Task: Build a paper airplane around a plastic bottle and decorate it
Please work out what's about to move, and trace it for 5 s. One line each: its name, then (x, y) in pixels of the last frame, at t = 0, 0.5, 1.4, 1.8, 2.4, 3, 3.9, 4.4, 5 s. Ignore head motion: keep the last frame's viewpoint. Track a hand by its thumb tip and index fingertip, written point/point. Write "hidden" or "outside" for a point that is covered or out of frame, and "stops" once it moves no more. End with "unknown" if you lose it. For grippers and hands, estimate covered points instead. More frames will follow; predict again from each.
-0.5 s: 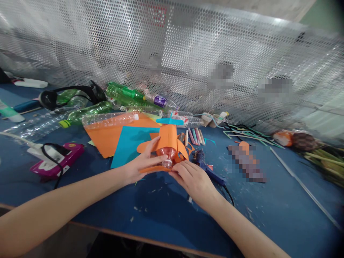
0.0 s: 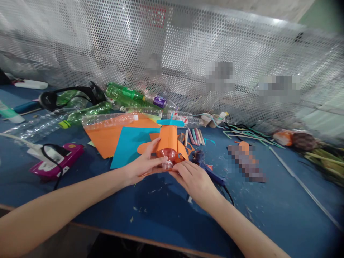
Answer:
bottle airplane with orange wings and blue tail: (168, 140) (170, 141) (167, 140) (168, 140) (169, 136) (175, 134) stops
orange paper propeller: (166, 169) (168, 170) (164, 162) (167, 157) (171, 168) (176, 168) (175, 169) (178, 170) (181, 164)
left hand: (170, 158)/(158, 138) (172, 160)/(159, 140) (166, 148)/(160, 132) (164, 151)/(172, 149) (169, 169)/(173, 164) (171, 166)/(179, 164) (168, 171)/(176, 163) (172, 185)/(183, 168) (170, 188)/(183, 170)
right hand: (171, 171)/(173, 174) (172, 171)/(174, 174) (173, 172)/(170, 155) (176, 169)/(173, 154) (178, 172)/(174, 165) (181, 157)/(170, 158) (179, 159)/(168, 158) (176, 159)/(171, 158) (175, 163)/(173, 157)

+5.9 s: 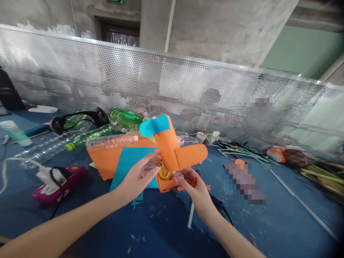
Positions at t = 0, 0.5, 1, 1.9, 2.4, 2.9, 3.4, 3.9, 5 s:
bottle airplane with orange wings and blue tail: (168, 145) (159, 149) (162, 150) (167, 154) (166, 155) (170, 153) (161, 155) (157, 156) (160, 162)
orange paper propeller: (180, 183) (179, 184) (178, 189) (174, 196) (174, 196) (174, 194) (177, 197) (175, 198) (168, 212)
left hand: (159, 167)/(162, 155) (157, 166)/(159, 154) (152, 163)/(158, 154) (159, 165)/(156, 159) (158, 165)/(157, 160) (159, 165)/(161, 158) (157, 161)/(162, 157) (154, 157)/(160, 155) (157, 164)/(160, 157)
right hand: (178, 176)/(180, 173) (175, 184)/(178, 174) (175, 181)/(178, 178) (171, 185)/(169, 177) (171, 184)/(169, 178) (173, 184)/(172, 180) (173, 184)/(182, 184) (175, 182)/(178, 183) (174, 183)/(174, 175)

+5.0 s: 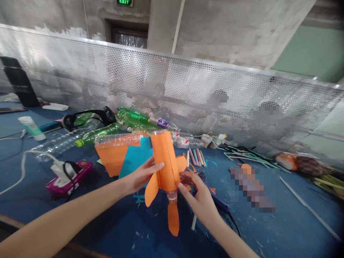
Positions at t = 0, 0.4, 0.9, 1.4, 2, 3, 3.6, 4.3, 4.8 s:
bottle airplane with orange wings and blue tail: (166, 162) (167, 162) (172, 169) (170, 172) (173, 176) (184, 166) (178, 155) (172, 147) (170, 151)
orange paper propeller: (173, 212) (175, 212) (172, 208) (153, 201) (145, 203) hidden (138, 173) (135, 165) hidden
left hand: (164, 163)/(166, 157) (160, 158)/(167, 160) (168, 169)/(168, 157) (168, 177)/(166, 158) (171, 189)/(171, 164) (166, 181)/(167, 159) (159, 163)/(159, 150) (154, 153)/(156, 147) (150, 158)/(155, 146)

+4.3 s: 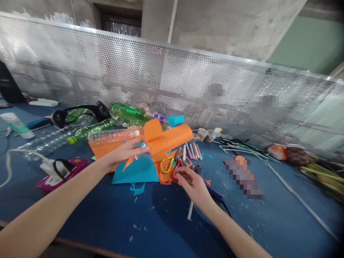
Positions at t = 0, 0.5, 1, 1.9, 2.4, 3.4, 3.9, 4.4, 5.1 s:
bottle airplane with orange wings and blue tail: (168, 141) (166, 145) (158, 153) (156, 149) (157, 143) stops
orange paper propeller: (130, 161) hidden hidden hidden hidden (130, 140) stops
small orange paper rectangle: (166, 176) (166, 176) (166, 176) (166, 176) (166, 176) (169, 171) (168, 173) (169, 171) (173, 168)
left hand: (149, 147)/(152, 142) (146, 153)/(151, 141) (141, 157)/(148, 144) (141, 155)/(147, 143) (143, 149)/(147, 137) (166, 183)/(169, 175) (166, 188)/(164, 180) (165, 178)/(166, 177) (160, 162)/(158, 157)
right hand: (177, 174)/(175, 174) (176, 179)/(173, 180) (175, 181)/(171, 182) (168, 187)/(164, 174) (168, 187)/(164, 175) (175, 177)/(176, 167) (173, 182)/(172, 174) (171, 184)/(169, 176) (193, 162)/(190, 162)

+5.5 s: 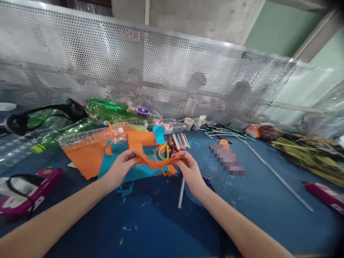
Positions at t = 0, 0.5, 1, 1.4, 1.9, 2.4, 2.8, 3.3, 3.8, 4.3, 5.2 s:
orange paper propeller: (111, 140) (111, 140) (111, 140) (111, 140) (110, 134) (106, 135) (107, 136) (108, 137) (109, 137) (108, 137) hidden
small orange paper rectangle: (156, 163) (158, 154) (155, 155) (154, 159) (149, 164) (146, 171) (145, 180) (143, 181) (171, 136) (194, 134) (190, 143)
left hand: (142, 157)/(142, 156) (138, 152)/(138, 154) (137, 160)/(143, 150) (141, 160)/(143, 157) (127, 144)/(130, 144) (127, 142)/(125, 133) (129, 146)/(131, 138) (134, 148)/(132, 139) (133, 147)/(132, 140) (132, 152)/(133, 137) (126, 151)/(125, 133)
right hand: (176, 159)/(175, 158) (181, 157)/(180, 155) (174, 163)/(176, 158) (169, 169)/(168, 160) (167, 170)/(168, 168) (165, 172)/(165, 171) (171, 172)/(164, 173) (170, 173)/(162, 173) (182, 154)/(182, 142) (199, 144)/(199, 139) (194, 147)/(200, 138)

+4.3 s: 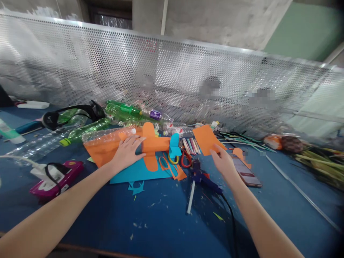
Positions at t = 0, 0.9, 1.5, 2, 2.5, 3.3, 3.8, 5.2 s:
bottle airplane with orange wings and blue tail: (155, 145) (154, 142) (154, 147) (155, 148) (156, 144) (158, 152) stops
small orange paper rectangle: (208, 140) (203, 148) (202, 148) (202, 148) (202, 148) (202, 148) (202, 148) hidden
dark blue glue gun: (202, 178) (202, 178) (202, 176) (209, 174) stops
left hand: (144, 152)/(145, 138) (139, 151)/(139, 134) (139, 155)/(142, 141) (141, 154)/(146, 142) (141, 149)/(142, 135) (143, 157)/(149, 139) (143, 161)/(151, 144) (142, 160)/(151, 145)
right hand: (211, 150)/(212, 145) (206, 153)/(212, 145) (210, 188)/(211, 182) (220, 184)/(221, 181) (195, 155)/(192, 152) (191, 147)/(191, 145) (186, 146)/(187, 143) (196, 145)/(199, 142)

